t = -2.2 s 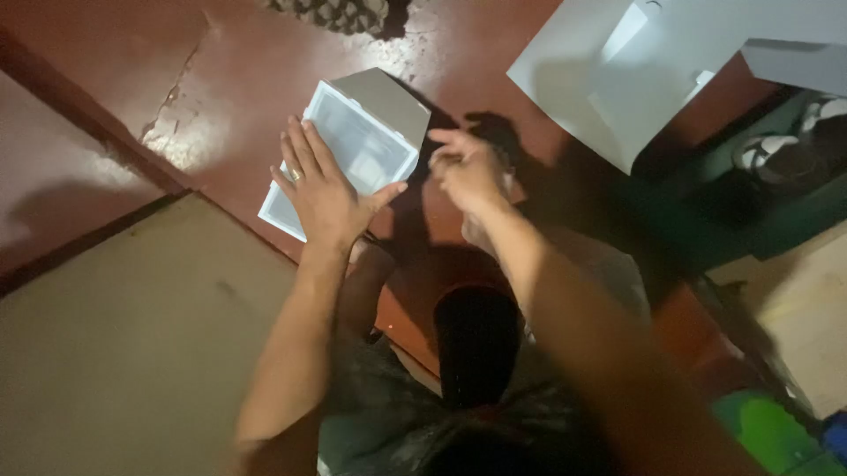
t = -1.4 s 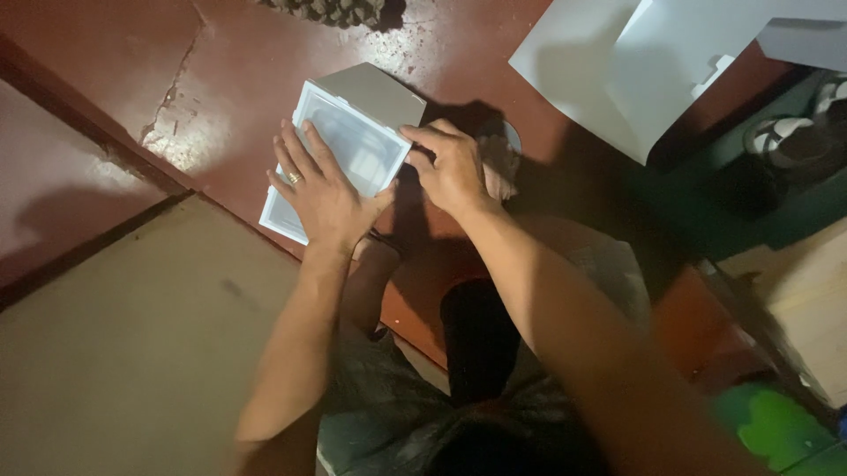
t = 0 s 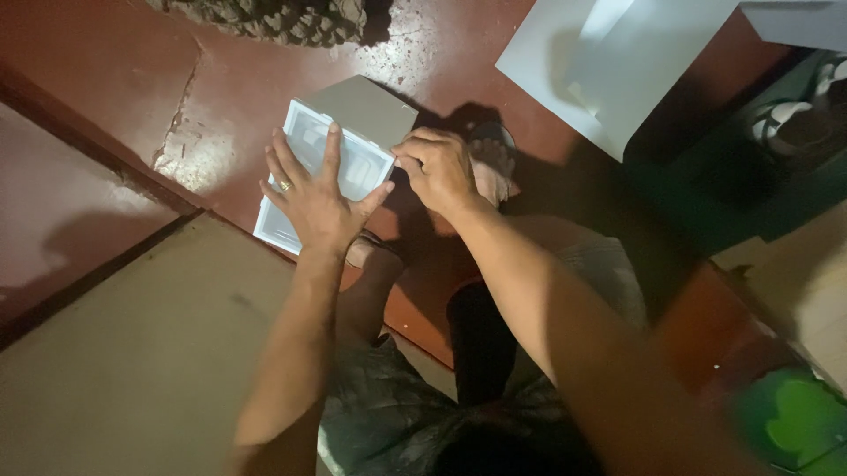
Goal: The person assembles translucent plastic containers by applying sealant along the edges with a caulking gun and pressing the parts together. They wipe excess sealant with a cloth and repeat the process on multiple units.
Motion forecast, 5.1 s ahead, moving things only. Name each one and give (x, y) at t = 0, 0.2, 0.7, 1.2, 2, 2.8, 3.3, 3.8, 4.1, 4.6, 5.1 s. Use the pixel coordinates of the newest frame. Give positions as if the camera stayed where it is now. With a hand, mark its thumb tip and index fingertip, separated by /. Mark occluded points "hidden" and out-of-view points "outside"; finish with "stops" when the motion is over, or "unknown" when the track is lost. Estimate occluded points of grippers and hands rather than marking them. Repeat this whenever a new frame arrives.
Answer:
translucent white plastic box: (336, 159) (334, 156) (337, 144) (330, 139) (377, 118) (424, 111) (409, 110) (406, 124) (405, 108) (368, 83) (358, 105)
left hand: (396, 191)/(333, 127) (397, 190)/(334, 124) (401, 181)/(336, 111) (392, 171)/(327, 96) (366, 104)/(300, 30) (417, 107)/(357, 41) (429, 107)/(336, 51) (350, 141)/(362, 140) (348, 155)/(395, 172) (327, 132)/(318, 139) (320, 144)/(302, 151)
right hand: (400, 157)/(394, 149) (398, 155)/(393, 148) (400, 157)/(386, 133) (396, 142)/(390, 120) (371, 65)/(358, 47) (408, 48)/(394, 28) (416, 35)/(410, 19) (432, 11)/(418, 19) outside/(412, 12) (463, 13)/(443, 23) (433, 9)/outside

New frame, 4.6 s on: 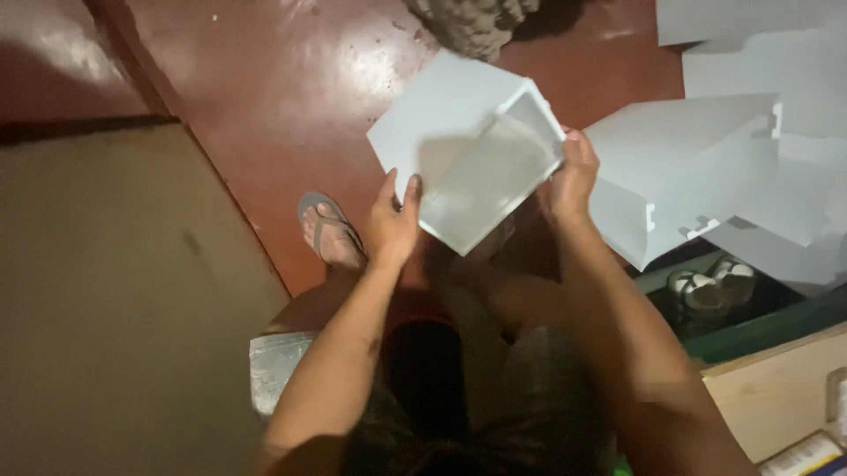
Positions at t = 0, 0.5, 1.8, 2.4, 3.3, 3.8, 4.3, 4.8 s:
translucent white plastic box: (466, 149) (450, 167) (419, 180) (435, 196) (327, 205) (314, 187) (304, 187) (229, 257)
left hand: (417, 179)/(391, 170) (409, 188)/(377, 178) (409, 207)/(345, 163) (391, 218)/(339, 177) (159, 283)/(163, 253) (59, 283)/(93, 208) (163, 207)/(211, 174) (163, 210)/(202, 183)
right hand: (570, 136)/(549, 134) (558, 129)/(555, 112) (479, 154)/(489, 110) (523, 151)/(512, 131) (463, 124)/(416, 118) (473, 108)/(446, 65) (394, 268)/(415, 188) (296, 332)/(324, 266)

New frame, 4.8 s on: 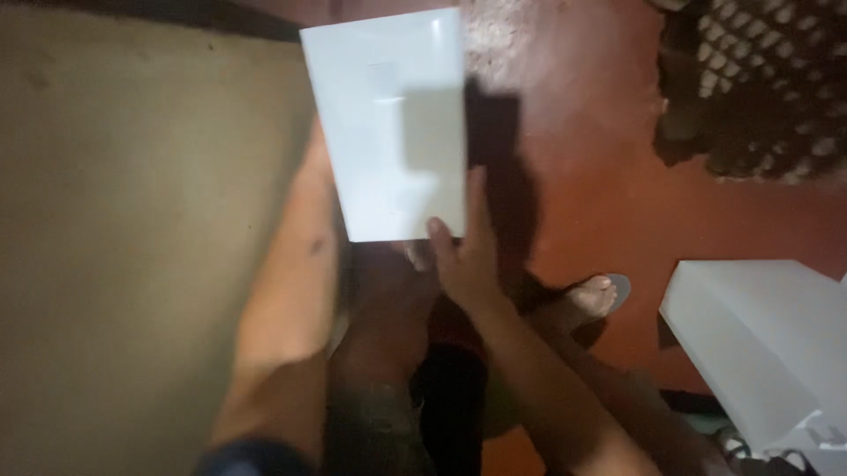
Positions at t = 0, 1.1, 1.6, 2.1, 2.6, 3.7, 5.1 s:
translucent white plastic box: (392, 128) (639, 234) stops
left hand: (349, 68)/(382, 62) outside/(796, 180) outside outside outside outside outside
right hand: (433, 217)/(478, 167) outside outside outside outside outside outside

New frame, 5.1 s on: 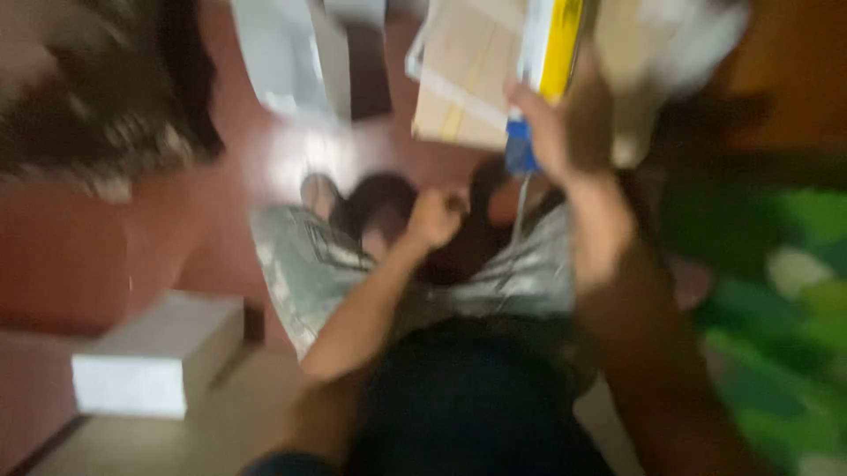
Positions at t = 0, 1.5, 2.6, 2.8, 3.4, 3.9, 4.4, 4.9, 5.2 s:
blue caulking gun with sealant tube: (547, 59) (541, 3) (419, 8) (412, 9) outside outside outside outside outside
left hand: (460, 211)/(463, 205) (415, 119)/(397, 88) (346, 120)/(342, 115) (347, 124)/(339, 113) outside outside outside (337, 57)/(331, 45) (346, 58)/(335, 45)
right hand: (511, 84)/(547, 50) (519, 68)/outside outside outside outside outside (525, 28)/outside outside outside

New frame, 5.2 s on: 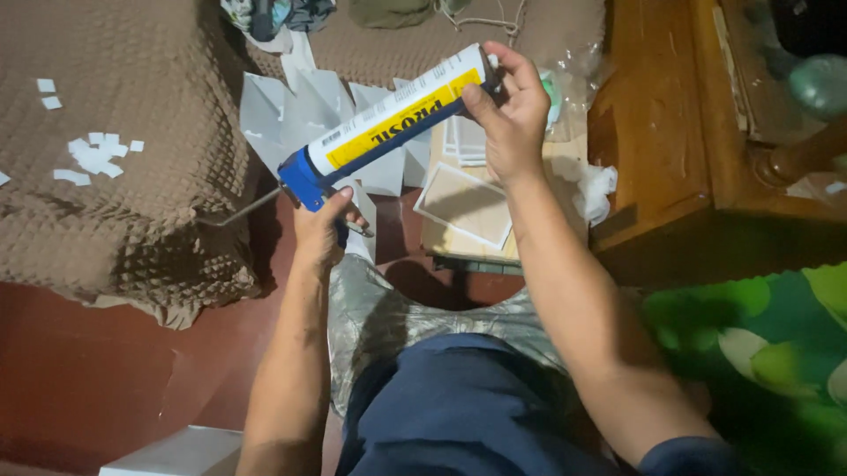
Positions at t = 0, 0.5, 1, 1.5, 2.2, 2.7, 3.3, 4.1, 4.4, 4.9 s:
clear panel with white frame: (467, 205) (467, 205) (467, 205) (467, 205) (456, 225) (444, 230) stops
blue caulking gun with sealant tube: (390, 120) (396, 122) (436, 117) (550, 179) (562, 203) stops
left hand: (348, 192)/(342, 187) (355, 194)/(350, 188) (401, 200)/(396, 196) (475, 263)/(464, 227) (460, 243)/(449, 206) (456, 267)/(457, 214) stops
right hand: (464, 92)/(486, 48) (476, 91)/(500, 56) (513, 83)/(575, 69) (555, 152)/(621, 134) (514, 202)/(518, 176) (480, 210)/(476, 194) (476, 208)/(470, 193) (482, 215)/(474, 197) (478, 213)/(473, 185) (483, 216)/(471, 196)

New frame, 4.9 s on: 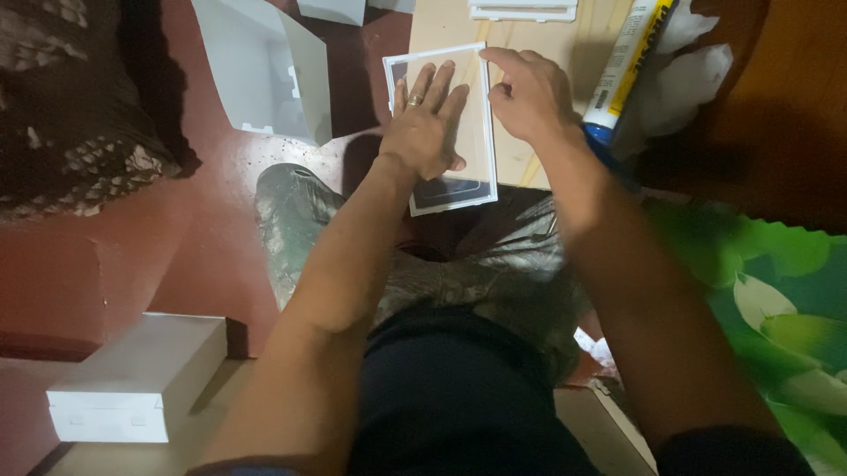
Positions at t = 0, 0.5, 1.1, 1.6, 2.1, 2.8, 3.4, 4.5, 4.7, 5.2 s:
right hand: (503, 86)/(487, 49) (503, 103)/(485, 73) (507, 98)/(495, 76) (498, 102)/(485, 80) (493, 107)/(485, 82) (495, 132)/(489, 110) (488, 123)/(489, 86) (497, 128)/(504, 78) (488, 133)/(490, 77) (544, 146)/(566, 106)

